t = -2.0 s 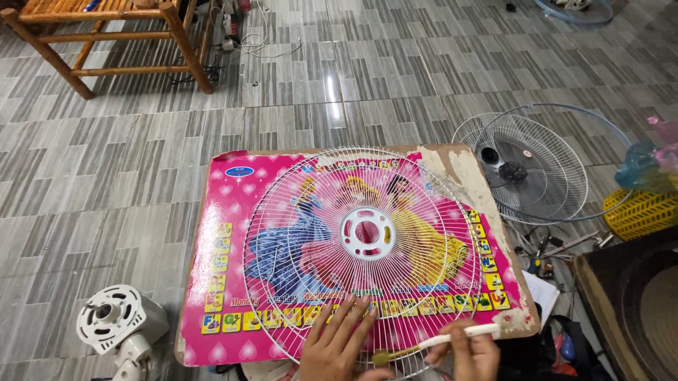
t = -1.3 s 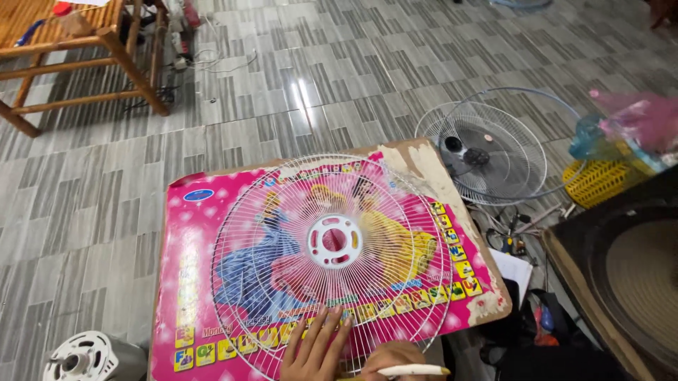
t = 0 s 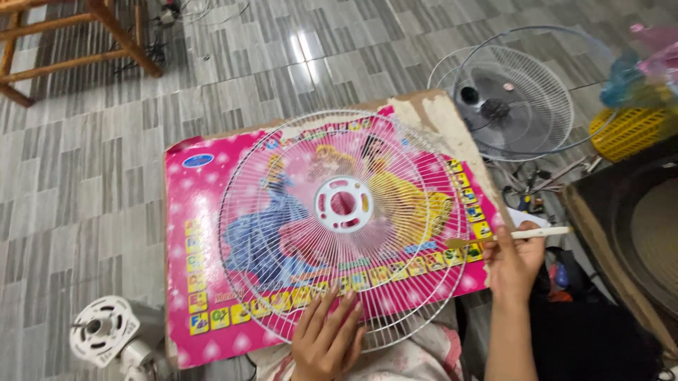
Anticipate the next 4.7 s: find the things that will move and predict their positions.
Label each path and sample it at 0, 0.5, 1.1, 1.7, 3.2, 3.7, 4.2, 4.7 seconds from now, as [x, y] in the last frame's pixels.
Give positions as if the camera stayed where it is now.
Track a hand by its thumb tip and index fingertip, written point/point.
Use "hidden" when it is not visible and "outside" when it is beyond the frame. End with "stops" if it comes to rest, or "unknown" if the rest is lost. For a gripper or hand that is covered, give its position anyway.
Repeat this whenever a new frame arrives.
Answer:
white-handled cleaning brush: [511, 236] [514, 238] [505, 241] [499, 241] [468, 258] [456, 271] [418, 311] [423, 293]
left hand: [364, 325]/[360, 306] [359, 327]/[357, 311] [354, 329]/[352, 314] [357, 330]/[356, 314] [379, 341]/[359, 331] [349, 333]/[337, 342] [367, 332]/[342, 293] [342, 333]/[341, 306]
right hand: [503, 233]/[522, 227] [512, 229]/[528, 228] [526, 231]/[517, 234] [530, 236]/[517, 235] [486, 258]/[482, 252] [470, 265]/[469, 258] [427, 301]/[437, 292] [434, 290]/[443, 280]

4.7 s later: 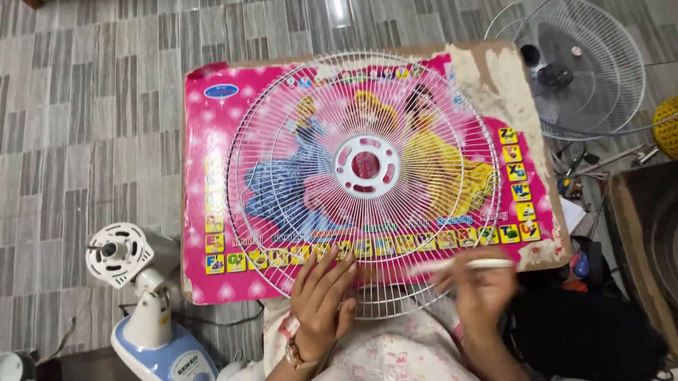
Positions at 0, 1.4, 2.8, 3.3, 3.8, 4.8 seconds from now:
white-handled cleaning brush: [442, 266] [527, 229] [412, 256] [471, 253] [458, 244] [472, 248]
left hand: [354, 295]/[356, 267] [352, 283]/[356, 270] [344, 285]/[343, 271] [344, 282]/[340, 255] [343, 290]/[343, 274] [345, 285]/[339, 258]
right hand: [455, 264]/[467, 256] [577, 230]/[558, 231] [441, 258]/[439, 253] [503, 249]/[494, 245] [489, 245]/[504, 245] [515, 251]/[512, 246]

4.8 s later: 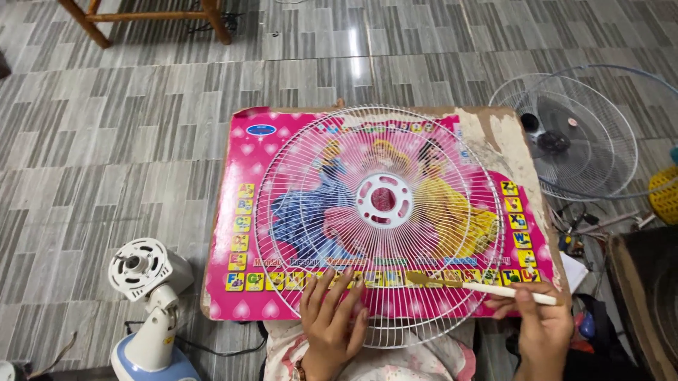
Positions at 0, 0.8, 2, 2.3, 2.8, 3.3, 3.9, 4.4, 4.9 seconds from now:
white-handled cleaning brush: [481, 288] [456, 291] [509, 298] [416, 308] [465, 300] [431, 316] [545, 288] [558, 288] [555, 289]
left hand: [364, 309]/[361, 282] [360, 309]/[361, 291] [365, 312]/[365, 287] [352, 309]/[349, 287] [355, 310]/[355, 290] [365, 321]/[366, 299] [380, 320]/[384, 304] [385, 317]/[388, 303] [392, 331]/[386, 302]
right hand: [522, 292]/[519, 288] [491, 299]/[488, 293] [549, 304]/[548, 301] [449, 315]/[446, 309] [492, 308]/[487, 302] [468, 316]/[454, 303] [560, 284]/[548, 281] [571, 282]/[558, 284] [570, 283]/[562, 287]

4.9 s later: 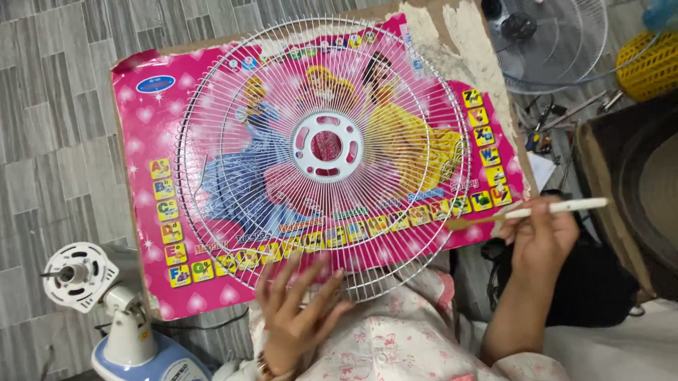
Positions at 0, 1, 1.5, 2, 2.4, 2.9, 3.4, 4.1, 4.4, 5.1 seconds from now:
white wire fan grille: [326, 146] [321, 146] [324, 151] [319, 148] [320, 148] [320, 146] [321, 149] [333, 160] [323, 158] [324, 148]
white-handled cleaning brush: [524, 213] [474, 218] [397, 283] [408, 261] [428, 248] [423, 250] [458, 225] [466, 229] [484, 213] [421, 249]
left hand: [352, 297]/[340, 271] [352, 311]/[312, 251] [363, 323]/[336, 268] [353, 286]/[335, 260] [354, 285]/[341, 261] [351, 284]/[338, 262] [346, 290]/[339, 257] [326, 301]/[331, 261] [351, 287]/[344, 260] [339, 268]/[338, 251]
right hand: [541, 204]/[532, 209] [491, 212]/[489, 210] [414, 283]/[396, 275] [426, 255]/[436, 247] [450, 244]/[464, 232] [445, 245]/[459, 237] [482, 218]/[485, 209] [497, 225]/[487, 222] [517, 204]/[510, 205] [442, 243]/[435, 238]

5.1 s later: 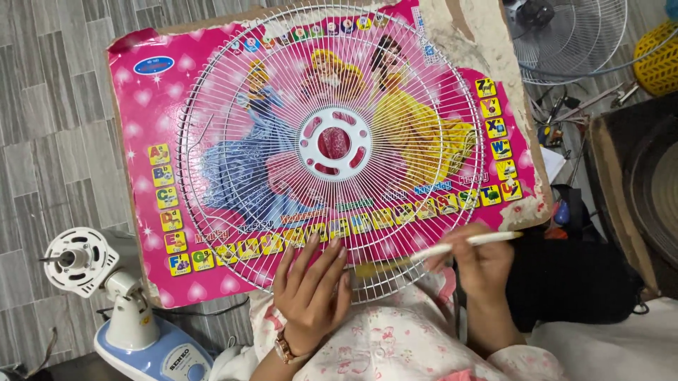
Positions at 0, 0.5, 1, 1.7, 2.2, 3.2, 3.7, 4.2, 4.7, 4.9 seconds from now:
white-handled cleaning brush: [432, 252] [496, 213] [416, 278] [428, 265] [475, 239] [424, 265] [445, 248] [424, 260] [475, 229] [508, 210]
left hand: [347, 271]/[346, 252] [346, 272]/[345, 255] [344, 280]/[345, 262] [346, 283]/[348, 267] [346, 286]/[348, 268] [345, 285]/[347, 269] [345, 284]/[347, 268] [343, 287]/[343, 271] [345, 296]/[346, 280] [346, 297]/[347, 281]
right hand: [455, 247]/[448, 241] [525, 209]/[525, 207] [425, 273]/[423, 268] [444, 260]/[476, 241] [500, 233]/[534, 221] [445, 261]/[472, 240] [477, 240]/[501, 233] [456, 258]/[483, 251] [509, 225]/[533, 232] [545, 218]/[575, 228]

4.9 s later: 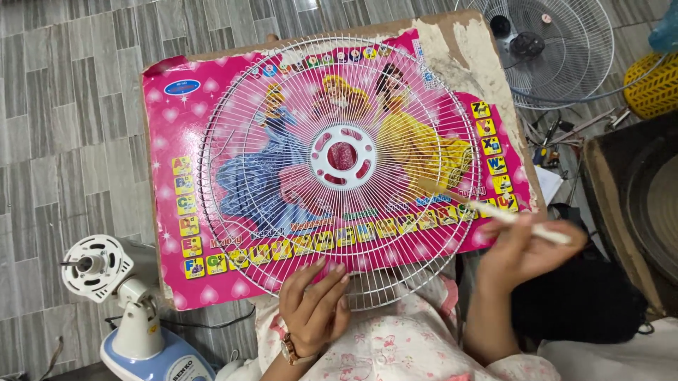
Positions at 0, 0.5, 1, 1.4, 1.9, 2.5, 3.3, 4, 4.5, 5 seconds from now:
white wire fan grille: [342, 157] [340, 156] [336, 158] [337, 157] [338, 162] [338, 170] [352, 188] [349, 184] [350, 193] [351, 190]
white-handled cleaning brush: [494, 213] [451, 218] [412, 222] [419, 213] [464, 218] [598, 212] [454, 249] [451, 229] [466, 261] [461, 256]
left hand: [347, 292]/[348, 278] [349, 292]/[348, 279] [363, 295]/[358, 283] [361, 294]/[360, 281] [348, 298]/[294, 249] [341, 301]/[296, 249] [381, 307]/[355, 251] [368, 295]/[351, 251] [369, 306]/[353, 262] [364, 300]/[352, 262]
right hand: [526, 220]/[552, 226] [476, 215]/[504, 219] [439, 219]/[464, 216] [444, 208]/[473, 205] [502, 211]/[523, 190] [633, 231]/[619, 219] [463, 249]/[464, 243] [470, 223]/[465, 218] [484, 254]/[461, 261] [464, 254]/[464, 258]

